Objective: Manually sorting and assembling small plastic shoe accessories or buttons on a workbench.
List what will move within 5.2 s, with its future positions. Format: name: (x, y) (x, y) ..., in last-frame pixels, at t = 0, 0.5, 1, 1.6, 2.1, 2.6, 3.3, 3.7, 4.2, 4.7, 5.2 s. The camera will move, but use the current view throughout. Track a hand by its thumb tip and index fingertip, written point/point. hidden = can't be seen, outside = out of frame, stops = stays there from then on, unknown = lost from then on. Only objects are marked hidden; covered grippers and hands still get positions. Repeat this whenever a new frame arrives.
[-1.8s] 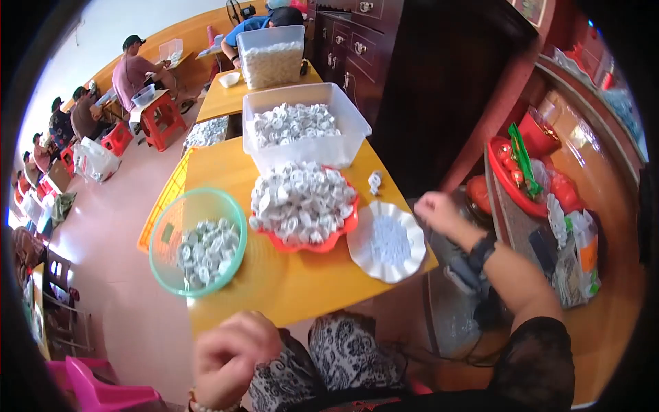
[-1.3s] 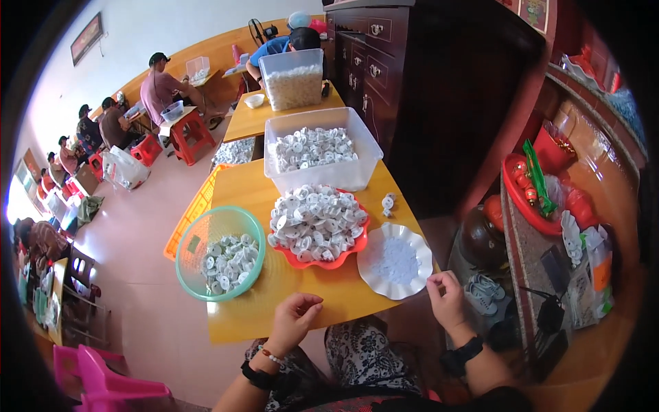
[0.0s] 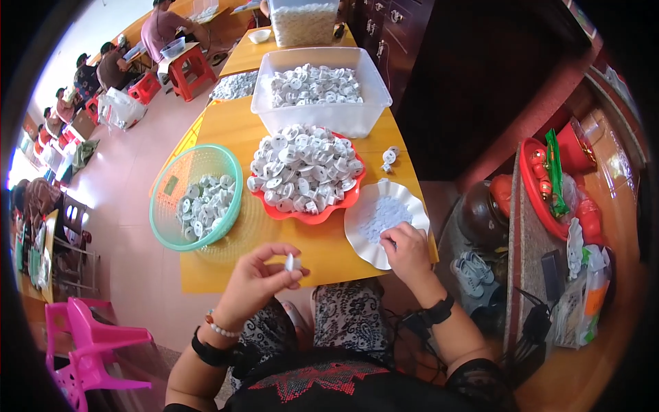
white round plastic piece: (290, 264) (342, 265) (347, 266) (354, 263) (362, 264) (362, 269) (359, 272) (360, 274) (354, 269) (211, 196) hidden
left hand: (294, 272)/(294, 250) (350, 280)/(349, 256) (353, 281)/(354, 253) (356, 276)/(358, 250) (364, 277)/(368, 248) (359, 282)/(363, 257) (358, 282)/(365, 262) (354, 282)/(363, 262) (350, 278)/(357, 256) (217, 206)/(208, 185) (248, 188)/(253, 176)
right hand: (381, 243)/(384, 237) (393, 236)/(391, 230) (392, 237)/(393, 236) (392, 241)/(392, 239) (382, 257)/(379, 254) (378, 267)/(370, 264) (371, 273)/(367, 265) (372, 273)/(376, 272) (369, 270)/(371, 266) (383, 248)/(381, 242) (388, 243)/(388, 241)

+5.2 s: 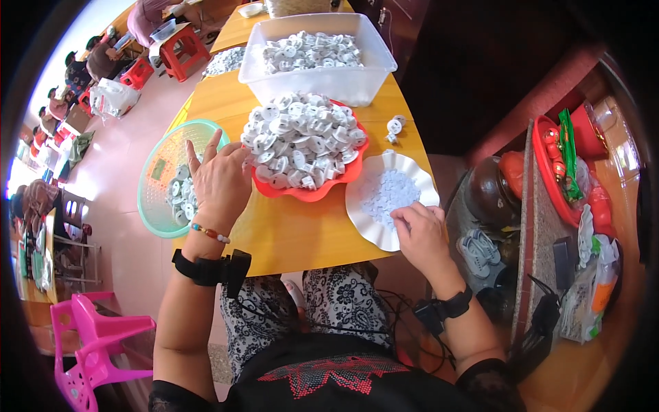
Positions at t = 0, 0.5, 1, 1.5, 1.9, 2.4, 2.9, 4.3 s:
white round plastic piece: hidden hidden (287, 209) (333, 251) (334, 250) (351, 236) (358, 252) (352, 249)
left hand: (241, 163)/(247, 151) (244, 155)/(248, 146) (272, 201)/(284, 184) (312, 237)/(335, 230) (316, 238)/(335, 232) (334, 231)/(355, 225) (340, 251)/(359, 235) (343, 252)/(354, 233)
right hand: (396, 222)/(396, 219) (390, 227)/(391, 224) (387, 222)/(389, 216) (387, 219)/(390, 220) (396, 213)/(399, 214) (392, 222)/(388, 216) (373, 255)/(375, 241) (364, 257)/(368, 252)

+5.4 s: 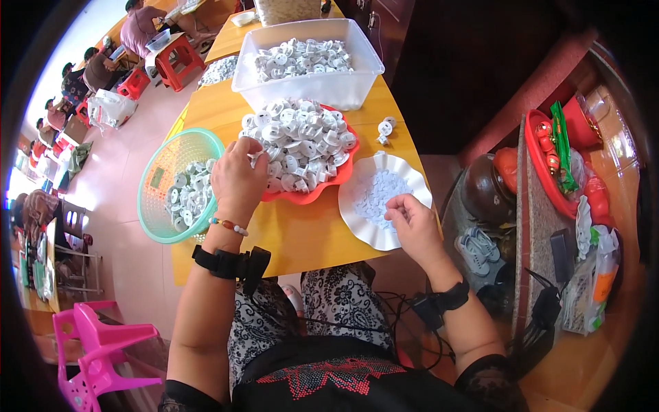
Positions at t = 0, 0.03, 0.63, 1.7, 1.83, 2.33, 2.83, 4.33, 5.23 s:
white round plastic piece: (254, 158) (254, 157) (323, 231) (350, 248) (350, 248) (349, 246) (347, 246) (343, 246) (343, 249)
left hand: (263, 156)/(255, 151) (263, 156)/(255, 150) (299, 222)/(321, 215) (335, 244)/(353, 238) (334, 242)/(352, 238) (330, 241)/(349, 237) stops
right hand: (392, 210)/(391, 207) (392, 210)/(391, 208) (388, 212)/(390, 210) (369, 252)/(365, 249) (367, 254)/(364, 250) (368, 252)/(366, 247) (367, 249)/(367, 245) (357, 247)/(360, 245) (355, 249)/(358, 249)

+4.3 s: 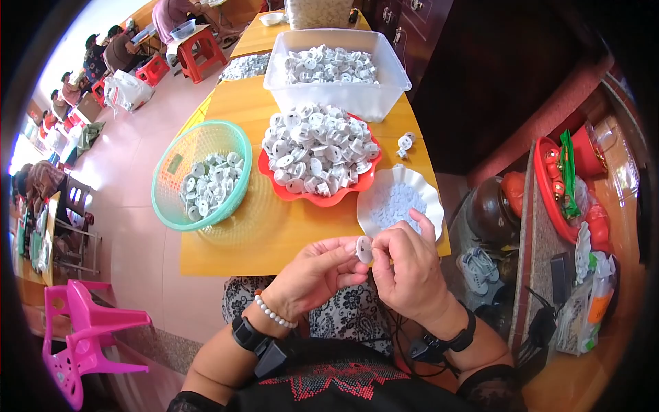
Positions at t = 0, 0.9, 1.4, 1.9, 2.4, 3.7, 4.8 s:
white round plastic piece: (364, 249) (364, 252) (359, 253) (214, 186) hidden hidden hidden
white round plastic piece: hidden hidden hidden hidden (280, 170) (365, 248) (375, 261)
left hand: (348, 244)/(365, 242) (350, 246)/(369, 243) (345, 247)/(363, 243) (233, 174)/(227, 155) (285, 170)/(280, 162) (366, 259)/(369, 237) (368, 257)/(378, 250)
right hand: (378, 250)/(382, 249) (375, 253)/(380, 253) (374, 254)/(375, 252) (397, 236)/(399, 229) (394, 232)/(397, 227) (407, 223)/(410, 221) (381, 255)/(391, 251)

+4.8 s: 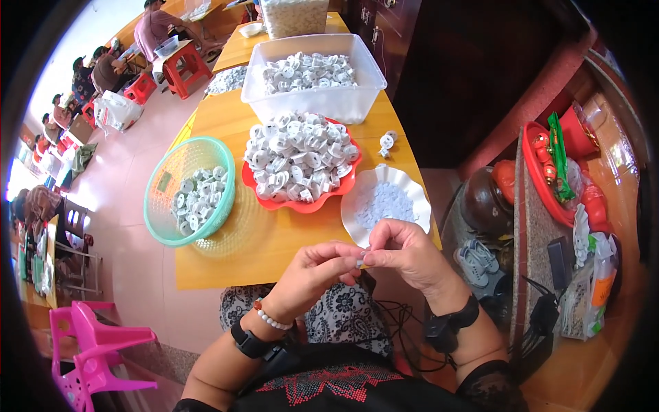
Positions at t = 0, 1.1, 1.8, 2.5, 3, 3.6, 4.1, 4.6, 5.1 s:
white round plastic piece: (359, 263) (349, 267) (350, 277) (352, 277) (350, 276) hidden hidden hidden hidden
left hand: (352, 259)/(362, 252) (347, 288)/(355, 253) (349, 292)/(357, 256) (352, 291)/(358, 258) (352, 291)/(358, 258) (236, 194)/(228, 167) (266, 197)/(263, 188) (266, 195)/(267, 177) (269, 198)/(274, 181)
right hand: (364, 257)/(375, 251) (363, 267)/(364, 259) (365, 272)/(369, 270) (367, 275)/(366, 271) (361, 277)/(361, 272) (383, 232)/(381, 224) (381, 225)/(384, 224) (387, 221)/(386, 217) (395, 219)/(396, 213)

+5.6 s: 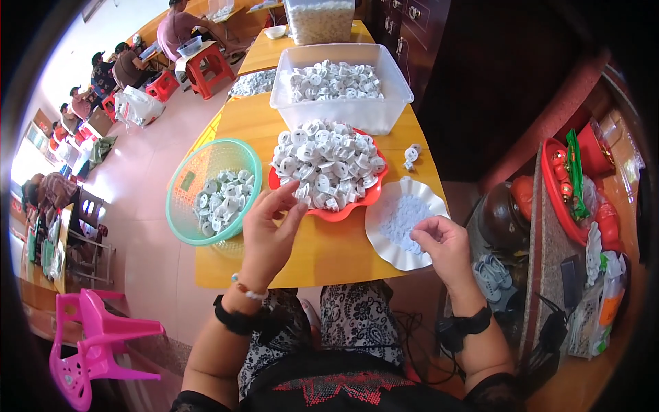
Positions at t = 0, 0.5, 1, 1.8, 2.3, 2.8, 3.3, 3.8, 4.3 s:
white round plastic piece: (301, 196) (351, 256) (354, 263) (357, 268) hidden hidden hidden hidden hidden
white round plastic piece: hidden hidden hidden hidden hidden hidden hidden (335, 240) (373, 260)
left hand: (301, 206)/(300, 191) (331, 251)/(350, 240) (335, 258)/(354, 247) (340, 264)/(357, 255) (212, 194)/(210, 181) (296, 199)/(297, 189) (295, 202)/(292, 193) (319, 238)/(336, 222) (360, 260)/(378, 244)
right hand: (414, 233)/(415, 231) (367, 258)/(373, 254) (365, 264)/(372, 262) (366, 269)/(367, 265) (407, 239)/(409, 231) (409, 235)/(412, 233) (412, 235)/(414, 231) stops

